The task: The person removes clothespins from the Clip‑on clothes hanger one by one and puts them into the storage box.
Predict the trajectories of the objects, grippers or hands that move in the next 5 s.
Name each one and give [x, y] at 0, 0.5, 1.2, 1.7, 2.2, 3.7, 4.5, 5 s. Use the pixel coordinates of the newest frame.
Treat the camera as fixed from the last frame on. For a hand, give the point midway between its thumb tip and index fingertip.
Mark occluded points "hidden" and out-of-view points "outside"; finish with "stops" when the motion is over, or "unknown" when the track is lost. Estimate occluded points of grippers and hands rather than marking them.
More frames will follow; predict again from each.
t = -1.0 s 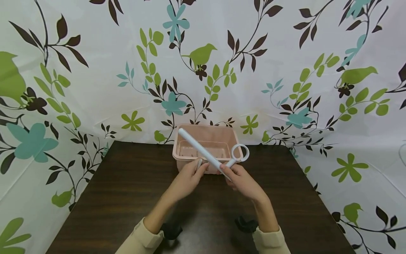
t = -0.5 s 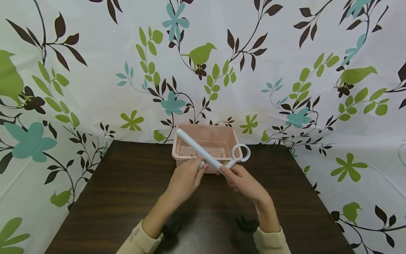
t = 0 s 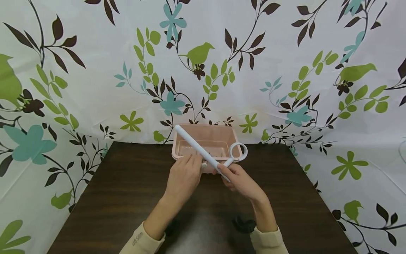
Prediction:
pale blue clip-on clothes hanger: [218, 166] [223, 162] [225, 164] [225, 166] [225, 166] [220, 170] [212, 178] [202, 181]
small pale clothespin: [204, 166] [197, 160] [187, 143] [192, 135] [195, 132] hidden hidden hidden
left hand: [201, 164] [197, 161] [187, 141] [192, 139] [194, 134] [205, 162] [190, 175] [178, 182]
right hand: [215, 172] [220, 168] [223, 170] [223, 172] [224, 174] [219, 177] [214, 188] [222, 193]

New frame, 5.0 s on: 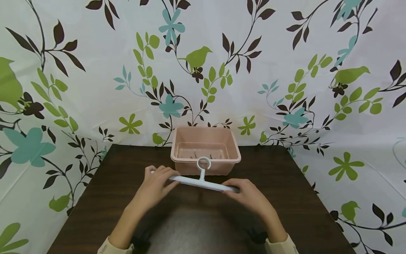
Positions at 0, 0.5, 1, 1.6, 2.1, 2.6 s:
pale blue clip-on clothes hanger: [201, 183] [202, 188] [203, 192] [205, 195] stops
left hand: [177, 183] [176, 191] [178, 196] [181, 200] stops
right hand: [221, 194] [227, 197] [228, 200] stops

